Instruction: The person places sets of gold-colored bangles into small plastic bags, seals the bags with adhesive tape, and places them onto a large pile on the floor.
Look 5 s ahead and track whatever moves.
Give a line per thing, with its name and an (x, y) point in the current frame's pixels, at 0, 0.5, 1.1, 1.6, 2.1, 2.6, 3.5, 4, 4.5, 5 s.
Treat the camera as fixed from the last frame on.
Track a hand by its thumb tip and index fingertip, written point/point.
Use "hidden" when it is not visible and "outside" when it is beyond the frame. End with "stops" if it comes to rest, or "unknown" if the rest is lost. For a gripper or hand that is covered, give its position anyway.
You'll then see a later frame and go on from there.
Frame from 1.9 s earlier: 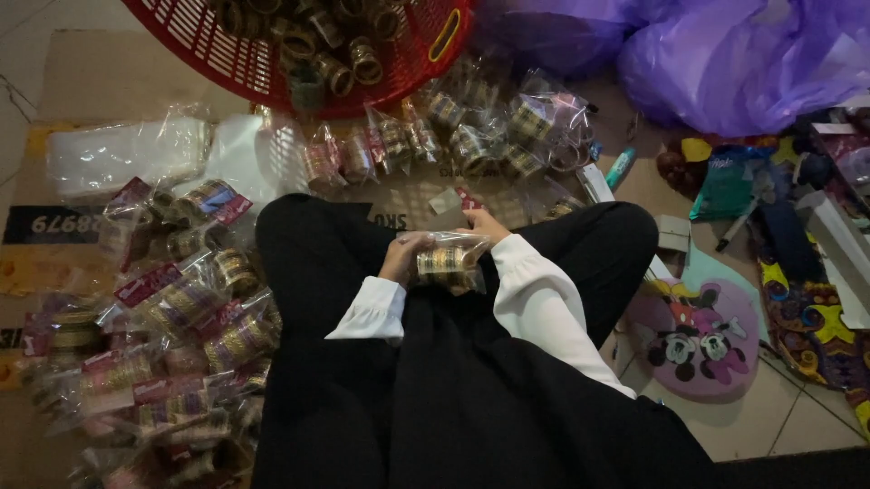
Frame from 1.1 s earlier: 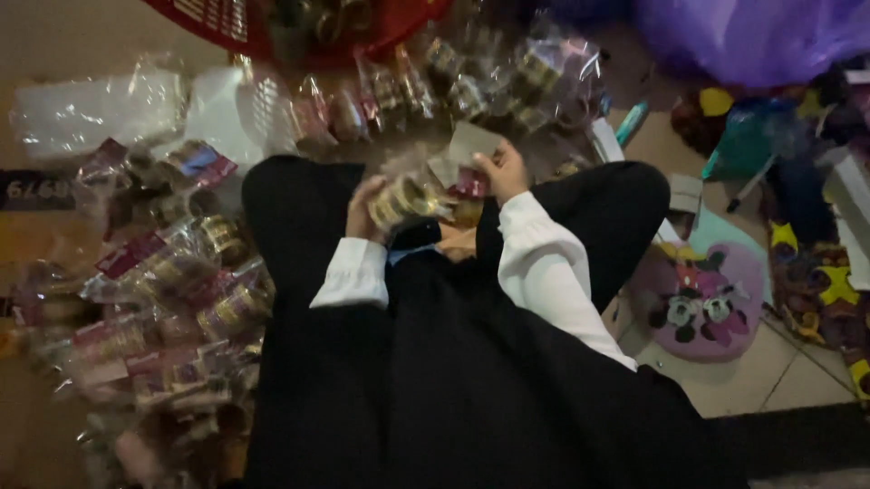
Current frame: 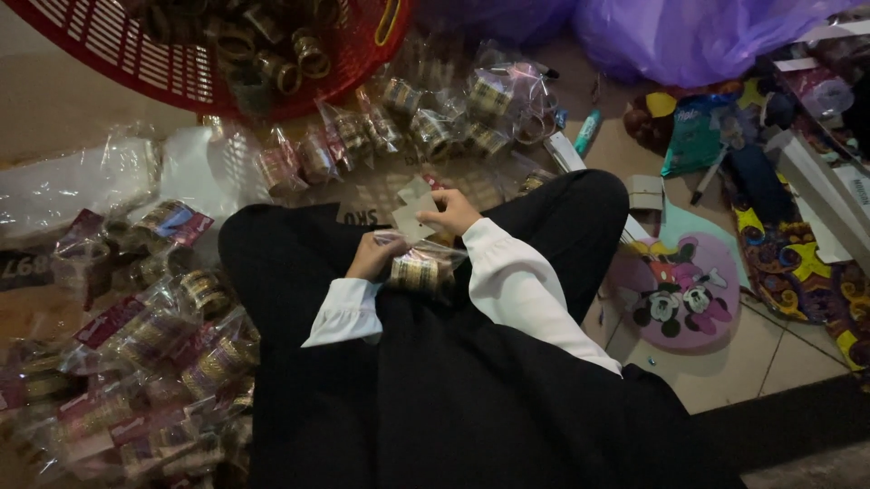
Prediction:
left hand: (413, 247)/(412, 248) (411, 243)/(407, 247) (411, 241)/(408, 245) (408, 243)/(408, 241) (406, 241)/(402, 236) (402, 239)/(400, 235) (401, 236)/(396, 233) (402, 237)/(398, 237) (402, 235)/(399, 233) (403, 230)/(403, 227)
right hand: (407, 217)/(429, 219) (425, 225)/(421, 222) (426, 227)/(425, 230) (421, 221)/(420, 221) (417, 228)/(422, 231) (419, 221)/(429, 222) (416, 220)/(412, 200) (426, 220)/(402, 217) (411, 221)/(401, 207) (412, 209)/(411, 200)

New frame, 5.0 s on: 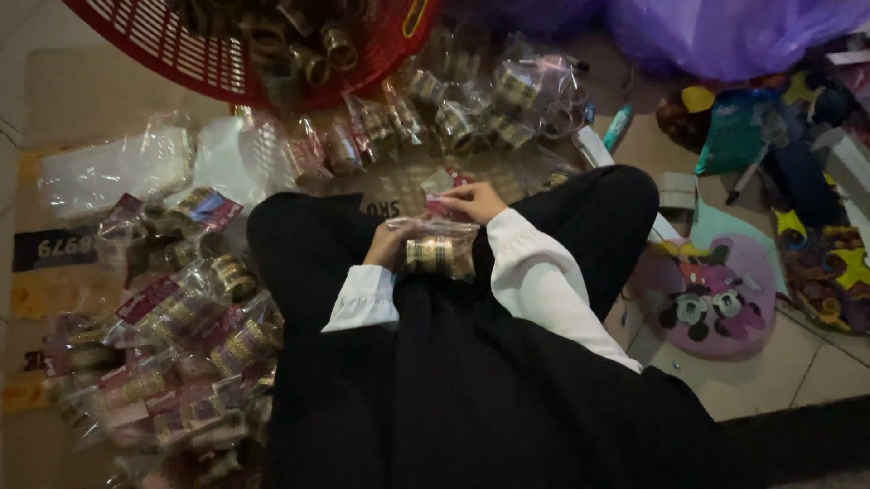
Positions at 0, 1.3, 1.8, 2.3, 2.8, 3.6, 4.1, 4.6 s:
clear bag of gold bangles: (434, 253) (440, 244) (439, 242) (441, 244) (397, 219) (426, 239) stops
pink and grey header card: (442, 205) (436, 209) (438, 206) (431, 215) (384, 188) (427, 211) (422, 212) (419, 213)
small metal stapler: hidden hidden hidden hidden (435, 237) (459, 168) (442, 191) (439, 199)
left hand: (430, 224)/(430, 221) (438, 219)/(434, 218) (423, 216)/(424, 219) (438, 222)/(428, 212) (381, 196)/(377, 203) (414, 215)/(404, 210) (418, 215)/(406, 209) (426, 217)/(411, 208)
right hand: (439, 203)/(439, 194) (440, 211)/(441, 195) (439, 214)/(437, 197) (439, 214)/(434, 202) (471, 194)/(467, 187) (456, 176)/(458, 161) (430, 208)/(444, 186) (427, 214)/(433, 203)

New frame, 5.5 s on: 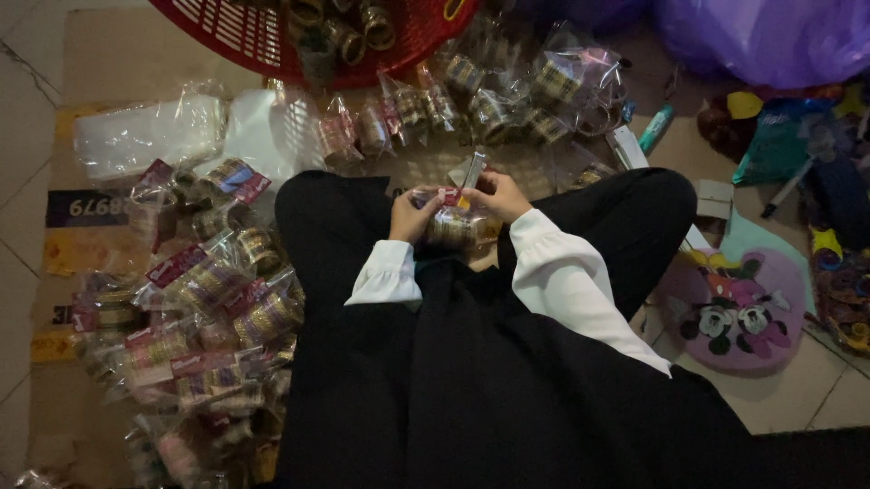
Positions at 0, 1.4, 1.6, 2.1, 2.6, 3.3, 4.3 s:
clear bag of gold bangles: (453, 227) (368, 198) (364, 199) (420, 215) (438, 196) (427, 195) (424, 194)
pink and grey header card: (446, 197) (346, 166) (343, 167) (406, 184) (421, 179) (416, 179) (409, 177)
small metal stapler: (470, 179) (516, 152) (494, 163) (473, 186) (480, 234) stops
clear bag of gold bangles: (557, 80) (557, 80) (557, 80) (557, 80) (557, 80) (557, 80) (533, 114)
left hand: (447, 195)/(442, 189) (386, 195)/(352, 179) (336, 188)/(349, 183) (394, 189)/(395, 188) (418, 189)/(411, 182) (395, 188)/(389, 176) (396, 197)/(402, 188)
right hand: (456, 192)/(466, 192) (499, 152)/(510, 148) (476, 170)/(485, 163) (467, 210)/(479, 192) (497, 209)/(497, 206) (482, 226)/(482, 224) (553, 169)/(562, 161)

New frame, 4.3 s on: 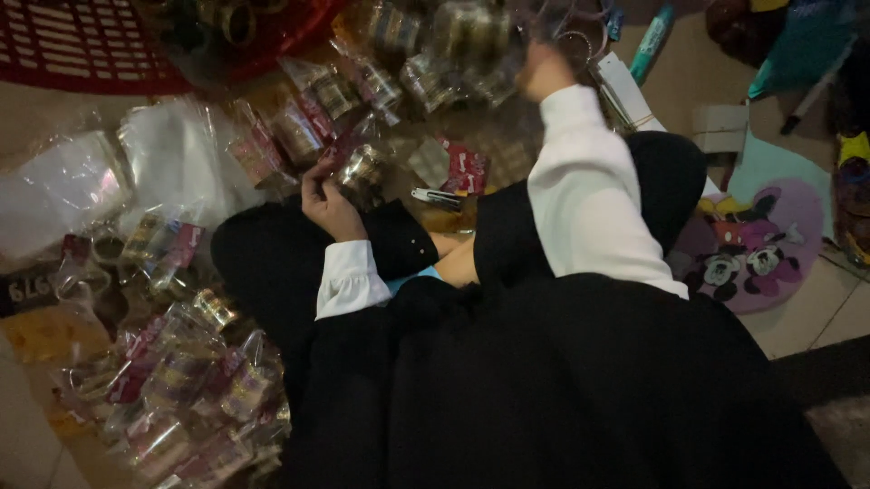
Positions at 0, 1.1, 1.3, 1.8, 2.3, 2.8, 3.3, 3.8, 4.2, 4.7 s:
pink and grey header card: (336, 149) (331, 145) (333, 142) (333, 141) (330, 151) (341, 159) stops
clear bag of pink bangles: hidden (502, 13) (502, 13) (477, 43) (482, 44) (534, 33) stops
clear bag of gold bangles: (472, 30) (465, 55) stops
left hand: (327, 177)/(329, 167) (325, 177)/(330, 175) (330, 181)/(335, 177) (337, 188)/(339, 179) (335, 189)/(341, 185) (337, 190)/(344, 180) (341, 184)/(344, 178) (353, 181)/(358, 172) (385, 180)/(395, 166) (559, 242)/(569, 231)
right hand: (519, 77)/(529, 63) (522, 53)/(521, 52) (540, 18)/outside (465, 71)/(492, 92) (466, 90)/(488, 104) (559, 77)/(575, 45) (676, 128)/(635, 146) (621, 144)/(636, 117) (609, 169)/(639, 120) (610, 199)/(626, 159)

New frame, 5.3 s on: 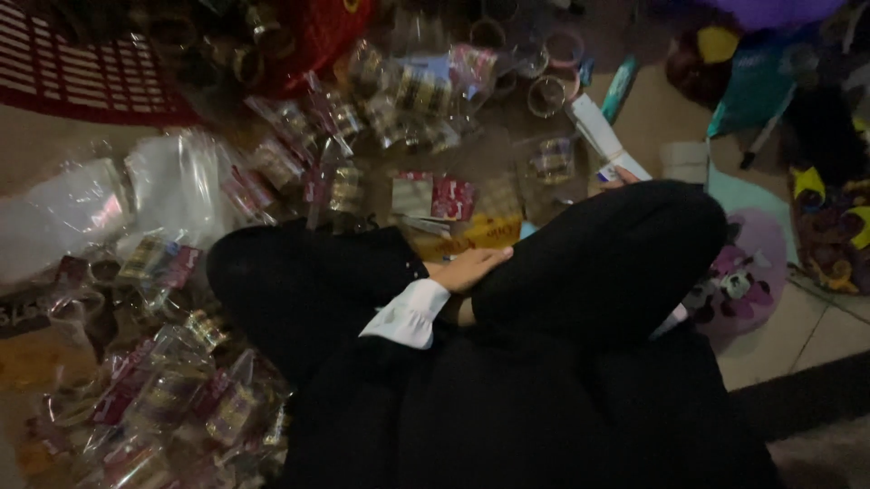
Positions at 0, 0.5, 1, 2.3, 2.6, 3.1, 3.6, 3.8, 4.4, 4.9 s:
small blue staple box: (609, 175) (665, 66) (411, 171) (396, 188) (399, 188) (405, 192) (401, 195) (400, 196) (391, 192) (405, 168)
left hand: (508, 251)/(510, 260) (435, 242)/(462, 223) (405, 194)/(411, 177) (400, 172)/(384, 174) (399, 177)/(385, 178) (405, 180)/(388, 178) (401, 179)/(387, 175) (398, 178)/(384, 174) (393, 177)/(370, 168) (389, 166)/(362, 158)
right hand: (629, 187)/(628, 154) (664, 96)/(666, 71) (423, 186)/(408, 165) (419, 183)/(421, 174) (419, 184)/(425, 173) (423, 186)/(431, 175) (421, 193)/(429, 179) (419, 196)/(426, 184) (448, 155)/(438, 147) (428, 157)/(432, 158)

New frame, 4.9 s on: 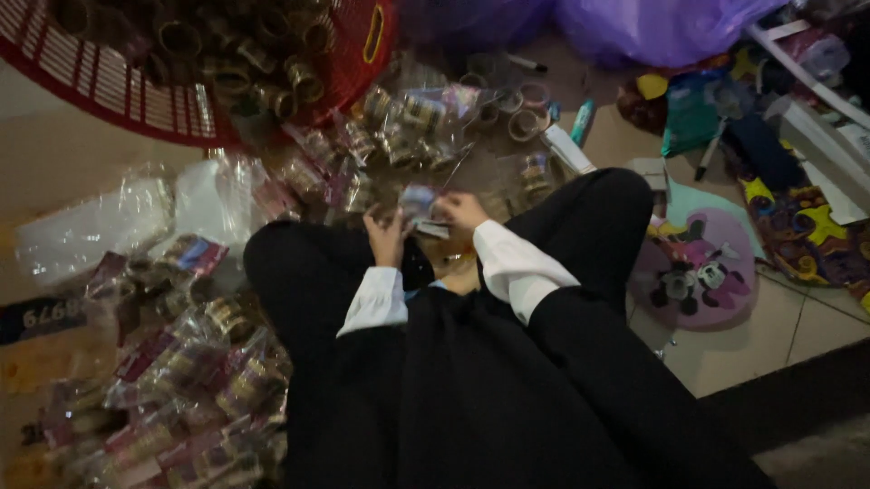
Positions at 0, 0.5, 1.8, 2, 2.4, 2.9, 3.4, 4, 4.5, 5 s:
small metal stapler: (432, 230) (432, 230) (426, 234) (432, 226) (425, 233) (429, 236) (425, 233) (415, 235) (396, 242) (399, 246)
small blue staple box: (416, 201) (485, 168) stops
left hand: (401, 207)/(377, 202) (390, 206)/(372, 205) (397, 231)/(388, 212) (427, 227)/(429, 226) (433, 228)/(420, 220) (426, 228)/(419, 224) (426, 228)/(424, 222) (414, 222)/(413, 228) (385, 210)/(398, 223) (389, 204)/(397, 235)
right hand: (433, 202)/(436, 204) (501, 182)/(505, 181) (441, 240)/(443, 227) (435, 231)/(441, 220) (423, 225)/(430, 220) (424, 227)/(436, 228) (423, 227)/(435, 229) (417, 249)/(425, 234) (435, 227)/(434, 208) (437, 224)/(430, 219)

